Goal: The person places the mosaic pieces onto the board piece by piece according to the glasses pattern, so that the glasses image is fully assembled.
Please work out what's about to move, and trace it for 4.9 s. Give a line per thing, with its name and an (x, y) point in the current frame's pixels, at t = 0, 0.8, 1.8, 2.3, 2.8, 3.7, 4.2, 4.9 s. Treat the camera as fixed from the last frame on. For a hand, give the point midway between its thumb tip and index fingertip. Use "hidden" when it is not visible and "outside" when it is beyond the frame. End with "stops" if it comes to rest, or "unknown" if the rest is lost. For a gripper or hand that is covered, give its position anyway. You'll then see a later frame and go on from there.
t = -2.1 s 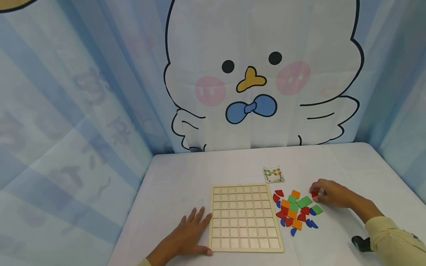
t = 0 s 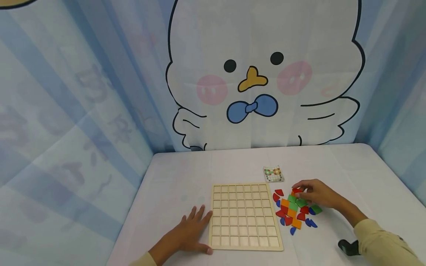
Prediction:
red quarter-circle mosaic piece: (298, 191) (279, 190) (265, 194) stops
right hand: (293, 192) (276, 190) (264, 195) (264, 195) (264, 195) (268, 190) (282, 198) (283, 202)

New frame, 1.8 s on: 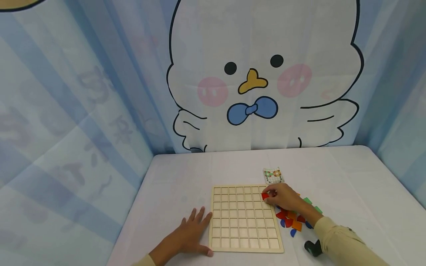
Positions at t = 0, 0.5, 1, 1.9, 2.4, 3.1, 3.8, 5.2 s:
orange square mosaic piece: (285, 205) (285, 205) (285, 205) (285, 205) (285, 205) (285, 204) (285, 203) (277, 195)
right hand: (264, 196) (264, 196) (264, 196) (268, 191) (282, 200) (283, 203) (282, 203) (275, 195)

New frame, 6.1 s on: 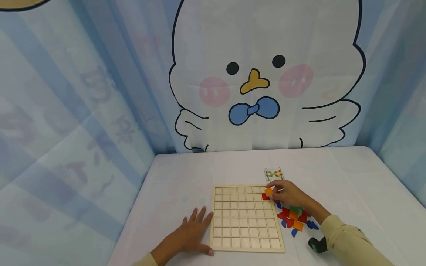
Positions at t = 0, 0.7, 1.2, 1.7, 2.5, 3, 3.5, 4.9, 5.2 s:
orange square mosaic piece: (268, 192) (262, 195) (260, 196) stops
right hand: (268, 191) (262, 194) (260, 195) (257, 195) (258, 196) (257, 196) (266, 189) (280, 194) (281, 195)

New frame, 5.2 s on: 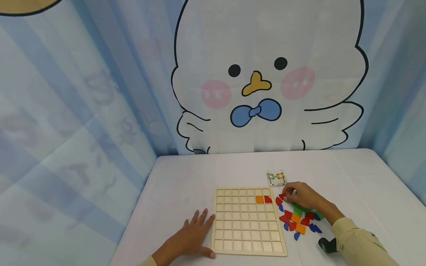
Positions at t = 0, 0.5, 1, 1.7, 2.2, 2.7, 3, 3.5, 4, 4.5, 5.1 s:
red quarter-circle mosaic piece: (283, 196) (283, 192) (280, 191) (269, 195) (262, 196) (258, 197) (257, 197) (253, 199) stops
right hand: (283, 197) (281, 193) (277, 192) (268, 195) (263, 195) (258, 196) (257, 196) (253, 198) (252, 198) (253, 198) (262, 192)

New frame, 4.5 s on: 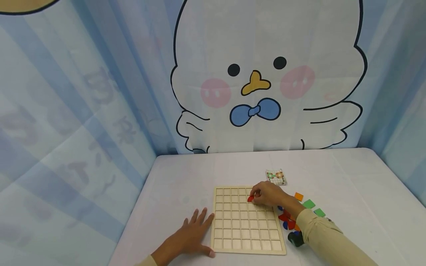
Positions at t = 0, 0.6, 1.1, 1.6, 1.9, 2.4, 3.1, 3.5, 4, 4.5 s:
orange square mosaic piece: (299, 197) hidden hidden (298, 197) (298, 197) (298, 196) (293, 190) (288, 189) (280, 190) (276, 192)
right hand: (252, 198) (261, 191) (286, 190) (295, 195) (296, 196) (296, 196) (288, 192) (284, 190) (278, 189) (275, 191)

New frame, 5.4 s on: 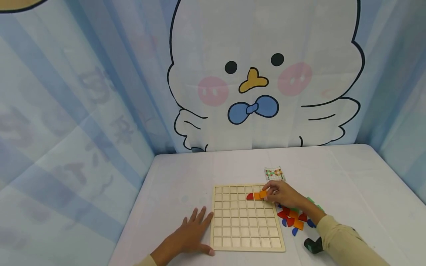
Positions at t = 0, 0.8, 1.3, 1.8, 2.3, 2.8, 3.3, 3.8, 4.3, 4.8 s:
orange square mosaic piece: (263, 194) (255, 202) (252, 203) stops
right hand: (264, 194) (256, 201) (253, 203) (252, 203) (252, 203) (253, 200) (272, 187) (274, 195) stops

